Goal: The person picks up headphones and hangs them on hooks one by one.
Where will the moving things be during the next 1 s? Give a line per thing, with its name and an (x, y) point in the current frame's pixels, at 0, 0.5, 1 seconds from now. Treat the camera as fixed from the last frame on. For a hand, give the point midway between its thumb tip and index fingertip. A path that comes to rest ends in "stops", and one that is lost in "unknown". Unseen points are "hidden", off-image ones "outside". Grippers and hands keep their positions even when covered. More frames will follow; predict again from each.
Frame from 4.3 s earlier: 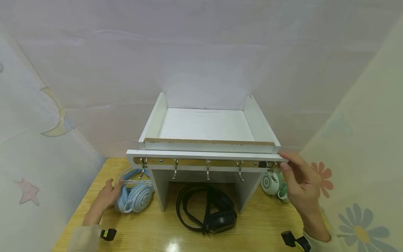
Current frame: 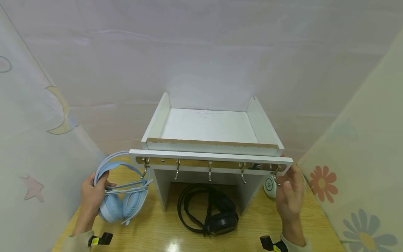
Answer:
left hand: (112, 176) (107, 176) (99, 181)
right hand: (289, 168) (276, 174) (264, 179)

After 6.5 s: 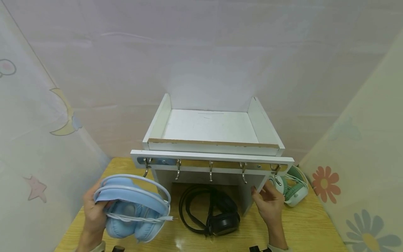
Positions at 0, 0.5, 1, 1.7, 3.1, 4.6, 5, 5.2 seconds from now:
light blue headphones: (134, 210) (141, 209) (145, 207) (147, 207) (150, 207) (152, 206) stops
left hand: (115, 193) (124, 192) (128, 192) (130, 191) (133, 192) (139, 189) (135, 192) (136, 191)

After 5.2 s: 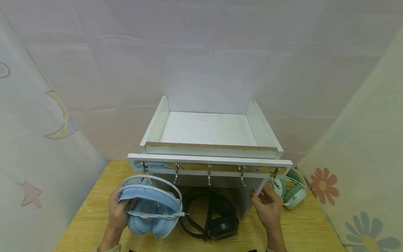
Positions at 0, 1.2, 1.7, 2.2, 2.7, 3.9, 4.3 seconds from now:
left hand: (133, 195) (139, 193) (139, 193) (130, 185) (127, 168) (138, 157) unknown

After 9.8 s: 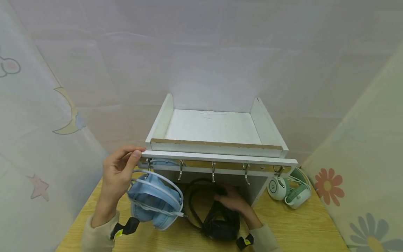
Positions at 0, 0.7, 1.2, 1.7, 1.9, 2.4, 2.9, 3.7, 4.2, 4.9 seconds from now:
black headphones: (213, 211) (215, 214) (216, 216) (216, 217) (216, 218) (217, 219) (219, 220) (222, 223) (224, 225) (226, 228)
right hand: (222, 191) (226, 188) (227, 189) (231, 192) (233, 194) (233, 199) (236, 203) (241, 208) (244, 210) (250, 214)

